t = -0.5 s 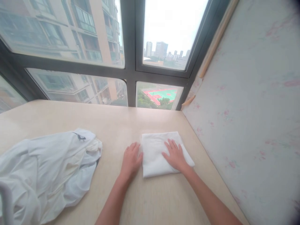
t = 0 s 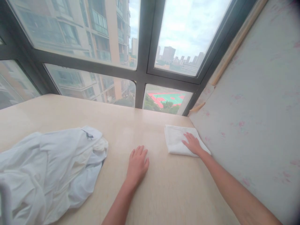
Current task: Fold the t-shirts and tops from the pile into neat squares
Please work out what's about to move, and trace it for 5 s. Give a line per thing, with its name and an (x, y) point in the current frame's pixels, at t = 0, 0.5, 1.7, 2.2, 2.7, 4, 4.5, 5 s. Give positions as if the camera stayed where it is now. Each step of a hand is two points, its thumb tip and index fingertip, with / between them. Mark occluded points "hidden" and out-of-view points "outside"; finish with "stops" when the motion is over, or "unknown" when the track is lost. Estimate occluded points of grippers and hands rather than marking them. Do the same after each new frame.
white t-shirt with cartoon mouse print: (49, 156) (49, 156) (49, 156) (49, 162) (92, 158) (156, 192) (152, 196) (160, 184)
left hand: (146, 159)/(148, 151) (146, 158)/(148, 151) (134, 177)/(136, 164) (31, 179)/(23, 180) (97, 157)/(96, 149) outside (128, 213)/(126, 191) (110, 205)/(110, 196)
right hand: (184, 141)/(185, 135) (181, 148)/(180, 142) (161, 176)/(161, 163) (162, 177)/(162, 164) (162, 176)/(162, 164) (185, 183)/(178, 176) (159, 192)/(161, 171) (194, 170)/(190, 168)

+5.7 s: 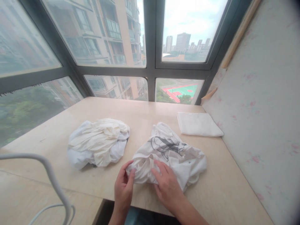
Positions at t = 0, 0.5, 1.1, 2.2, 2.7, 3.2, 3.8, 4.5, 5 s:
white t-shirt with cartoon mouse print: (169, 157) (170, 161) (174, 163) (175, 168) (174, 166) (176, 172) (166, 147) (177, 47) (178, 112)
left hand: (135, 170)/(132, 162) (136, 158)/(134, 149) (153, 166)/(153, 164) unknown
right hand: (156, 184)/(150, 171) (201, 152)/(194, 147) (207, 180)/(204, 173) (188, 224)/outside (151, 177)/(144, 173) (169, 128)/(167, 127) (206, 117)/(203, 112) unknown

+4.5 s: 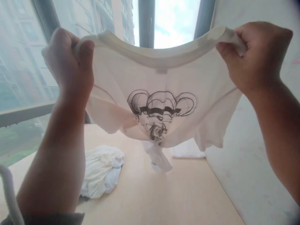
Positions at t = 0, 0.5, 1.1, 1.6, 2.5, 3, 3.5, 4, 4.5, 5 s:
white t-shirt with cartoon mouse print: (158, 109) (164, 138) (157, 174) (157, 179) (161, 183) (162, 185) (164, 188) (163, 188) (161, 181) (160, 188)
pile of cream and white tops: (101, 170) (101, 170) (101, 170) (101, 170) (101, 170) (101, 170) (101, 170) (93, 169) (82, 166) (82, 166)
left hand: (90, 44)/(84, 49) (112, 63)/(100, 70) (137, 133)/(136, 132) unknown
right hand: (220, 49)/(227, 48) (202, 56)/(217, 71) (170, 124)/(168, 121) (208, 204)/(208, 202) (224, 207)/(222, 202) (237, 190)/(235, 187) (236, 214)/(235, 213) (199, 204)/(197, 193) (178, 143)/(178, 142) (168, 132)/(170, 131)

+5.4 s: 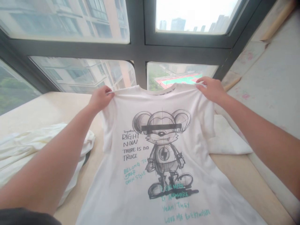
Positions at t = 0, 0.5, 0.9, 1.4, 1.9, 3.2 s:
white t-shirt with cartoon mouse print: (162, 172) (162, 159) (162, 158) (160, 162) (160, 162) (161, 170)
left hand: (113, 95)/(112, 94) (123, 104)/(119, 99) (108, 114)/(107, 114) (116, 140)/(115, 130) outside outside
right hand: (198, 85)/(197, 84) (180, 101)/(182, 94) (206, 143)/(202, 133) (240, 204)/(235, 186) outside outside

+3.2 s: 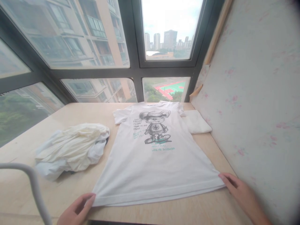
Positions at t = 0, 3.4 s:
white t-shirt with cartoon mouse print: (156, 150) (159, 160)
left hand: (94, 197)/(93, 196) (114, 196)/(112, 185)

